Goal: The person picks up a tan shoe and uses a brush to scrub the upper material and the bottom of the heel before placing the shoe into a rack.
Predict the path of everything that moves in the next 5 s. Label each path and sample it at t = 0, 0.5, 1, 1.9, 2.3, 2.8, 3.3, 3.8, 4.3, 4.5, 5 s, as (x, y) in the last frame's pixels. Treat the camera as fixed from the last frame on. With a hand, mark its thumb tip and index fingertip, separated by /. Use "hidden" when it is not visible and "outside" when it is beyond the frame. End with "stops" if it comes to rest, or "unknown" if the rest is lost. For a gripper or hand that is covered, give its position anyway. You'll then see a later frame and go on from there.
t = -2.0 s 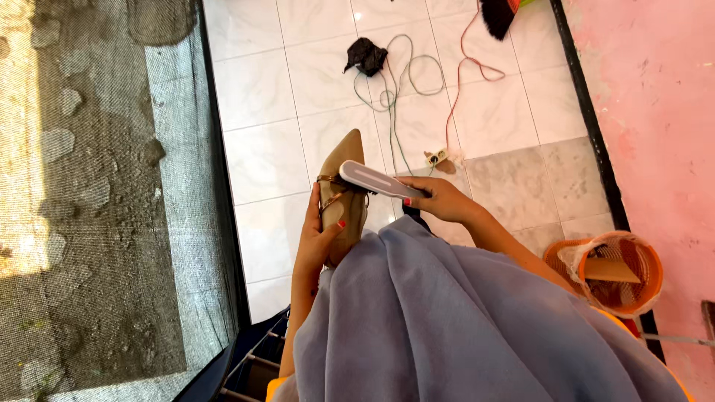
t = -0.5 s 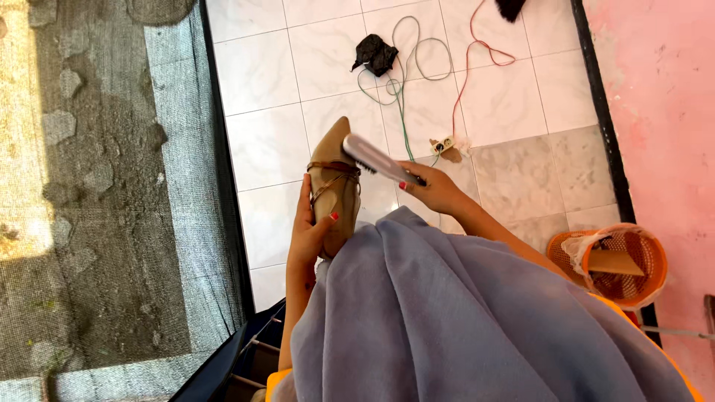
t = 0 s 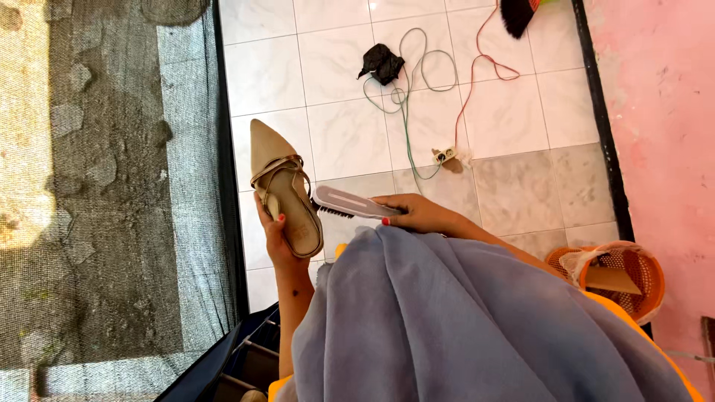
tan pointed shoe with straps: (285, 188) (301, 181) (348, 146) (400, 122) (381, 126) (280, 126) (235, 114) (309, 105) (367, 66) (384, 58) (404, 50)
white-handled shoe brush: (352, 204) (368, 196) (413, 169) (453, 136) (425, 128) (333, 135) (291, 125) (326, 76) (385, 70) (429, 13) (424, 58)
left hand: (281, 219)/(258, 184) (301, 214)/(273, 180) (351, 175)/(318, 144) (400, 149)/(372, 118) (381, 151)/(356, 125) (282, 149)/(251, 120) (234, 143)/(213, 109) (304, 135)/(279, 96) (367, 98)/(338, 59) (386, 89)/(356, 51) (400, 81)/(375, 40)
right hand: (387, 223)/(372, 201) (403, 205)/(387, 185) (452, 179)/(431, 159) (490, 153)/(470, 138) (461, 152)/(446, 136) (367, 147)/(349, 125) (324, 143)/(312, 123) (359, 96)/(350, 78) (422, 85)/(415, 64) (448, 48)/(447, 41) (459, 71)/(457, 51)

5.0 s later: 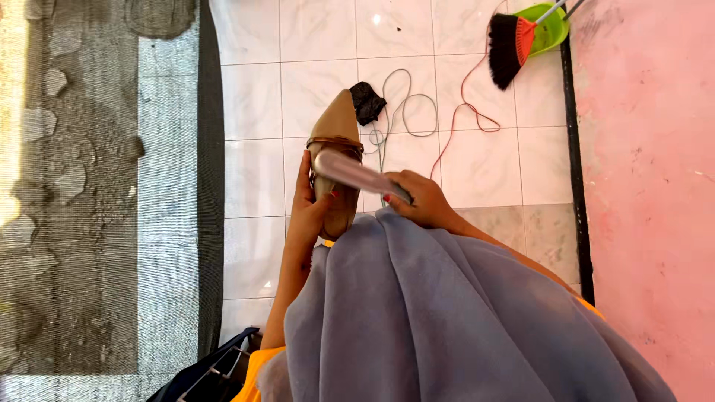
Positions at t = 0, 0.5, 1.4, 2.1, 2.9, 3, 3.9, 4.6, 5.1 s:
tan pointed shoe with straps: (336, 163) (344, 182) (244, 335) (220, 361) (243, 360) (244, 366) (229, 367) (312, 339) (379, 326)
white-handled shoe brush: (356, 174) (359, 182) (303, 267) (252, 326) (288, 288) (279, 301) (266, 343) (365, 314) (430, 291)
left hand: (329, 196)/(307, 151) (336, 214)/(312, 165) (247, 374)/(216, 329) (230, 393)/(189, 358) (241, 397)/(217, 349) (241, 396)/(216, 349) (233, 399)/(201, 360) (314, 368)/(282, 328) (379, 356)/(348, 313)
right hand: (389, 192)/(390, 169) (388, 209)/(387, 186) (321, 301)/(327, 285) (279, 348)/(284, 326) (306, 320)/(313, 306) (314, 324)/(318, 309) (293, 364)/(295, 343) (390, 344)/(395, 327) (457, 315)/(458, 305)

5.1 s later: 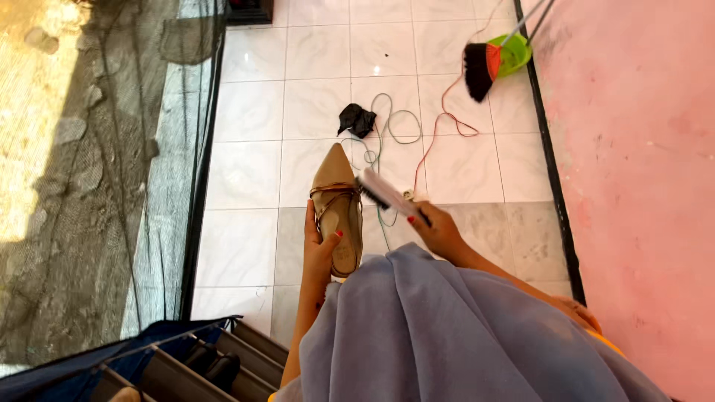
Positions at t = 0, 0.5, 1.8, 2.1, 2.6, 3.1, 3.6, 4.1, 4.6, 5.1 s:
tan pointed shoe with straps: (337, 210) (258, 269) (155, 372) (163, 333) (208, 315) (255, 367) (321, 372) (329, 377) (310, 378) (280, 374)
white-handled shoe brush: (389, 195) (309, 229) (148, 347) (154, 288) (167, 288) (189, 332) (304, 362) (259, 355) (256, 349) (247, 344)
left hand: (337, 235)/(311, 199) (267, 296)/(233, 268) (176, 382)/(125, 398) (187, 339)/(138, 362) (234, 313)/(199, 347) (286, 356)/outside (347, 359)/outside (355, 364)/outside (336, 363)/outside (298, 351)/outside
right hand: (412, 215)/(414, 211) (336, 245)/(334, 238) (180, 320)/(173, 311) (175, 264)/(174, 256) (197, 267)/(191, 262) (219, 302)/(211, 294) (301, 320)/(289, 326) (280, 322)/(272, 317) (264, 313)/(262, 308) (245, 308)/(244, 308)

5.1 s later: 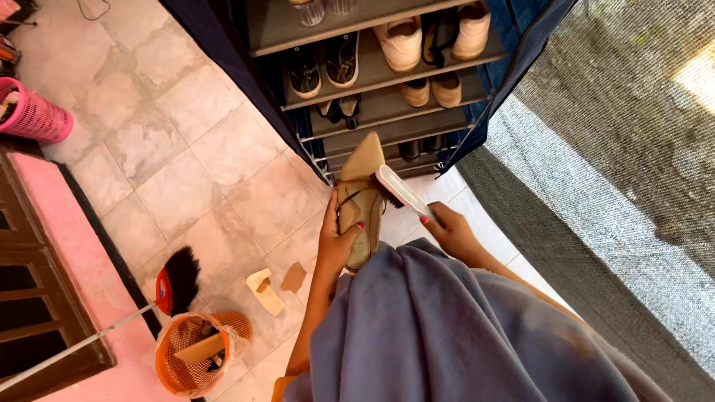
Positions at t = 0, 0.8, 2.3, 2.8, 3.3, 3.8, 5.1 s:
tan pointed shoe with straps: (360, 201) (349, 173) (338, 190) (265, 203) (248, 208) (281, 205) (273, 227)
white-handled shoe brush: (402, 193) (415, 192) (403, 228) (344, 207) (319, 216) (342, 213) (340, 230)
left hand: (359, 225)/(336, 189) (372, 206)/(333, 188) (339, 221)/(334, 204) (255, 235)/(269, 204) (241, 229)/(256, 205) (261, 236)/(291, 210) (280, 257)/(290, 216)
right hand: (426, 215)/(428, 212) (445, 220)/(438, 220) (442, 232)/(432, 214) (379, 226)/(381, 214) (355, 245)/(355, 231) (381, 222)/(380, 211) (376, 247)/(373, 229)

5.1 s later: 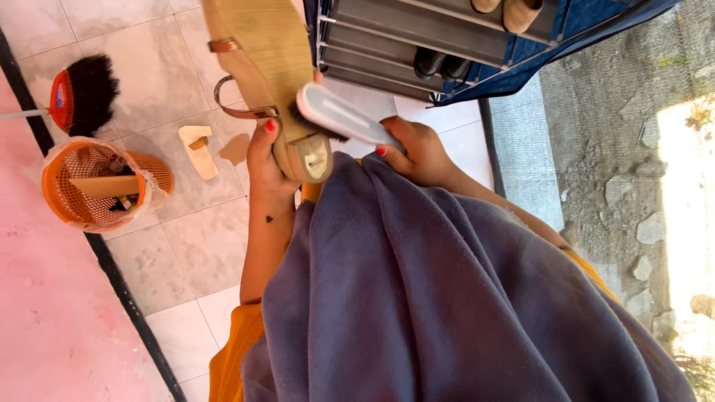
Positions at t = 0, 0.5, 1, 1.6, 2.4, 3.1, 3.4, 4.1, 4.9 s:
tan pointed shoe with straps: (269, 73) (227, 83) (249, 94) (355, 103) (331, 72) (272, 46) (272, 39) (267, 51) (272, 64)
white-handled shoe brush: (343, 117) (355, 72) (368, 96) (403, 128) (521, 49) (647, 93) (593, 63) (380, 93) (406, 88)
left hand: (270, 118)/(294, 69) (226, 142)/(260, 81) (256, 147)/(283, 93) (379, 145)/(358, 117) (356, 116)/(339, 88) (301, 96)/(281, 71) (311, 94)/(282, 74) (292, 118)/(256, 73) (280, 114)/(271, 62)
right hand: (378, 154)/(380, 132) (395, 131)/(376, 125) (413, 147)/(384, 150) (447, 166)/(434, 149) (530, 95)/(499, 88) (682, 100)/(662, 55) (583, 93)/(565, 77) (415, 134)/(419, 122) (432, 141)/(428, 133)

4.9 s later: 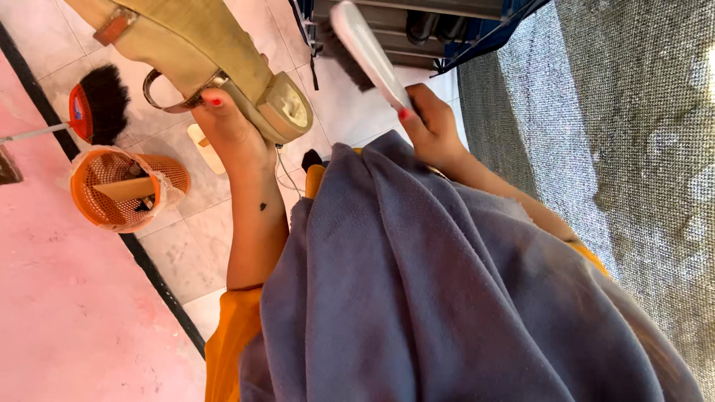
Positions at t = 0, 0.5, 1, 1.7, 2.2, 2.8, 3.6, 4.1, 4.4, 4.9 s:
tan pointed shoe with straps: (201, 50) (190, 65) (200, 68) (310, 72) (315, 75) (233, 47) (247, 39) (248, 48) (255, 46) (258, 32)
white-handled shoe brush: (366, 56) (329, 115) (361, 78) (394, 126) (386, 91) (397, 2) (372, 1) outside outside (397, 4)
left hand: (210, 102)/(208, 49) (204, 108)/(206, 63) (231, 110)/(225, 75) (332, 112)/(329, 81) (304, 129)/(327, 79) (261, 84)/(262, 54) (274, 88)/(255, 54) (282, 91)/(260, 59) (287, 89)/(262, 56) (252, 73)/(260, 39)
right hand: (402, 111)/(399, 103) (378, 144)/(376, 121) (405, 117)/(408, 103) (447, 154)/(439, 139) (427, 127)/(435, 96) (423, 51)/(437, 35) (328, 60)/(327, 28) (384, 16)/(393, 14) (457, 13)/(458, 15) (432, 48)/(402, 24)

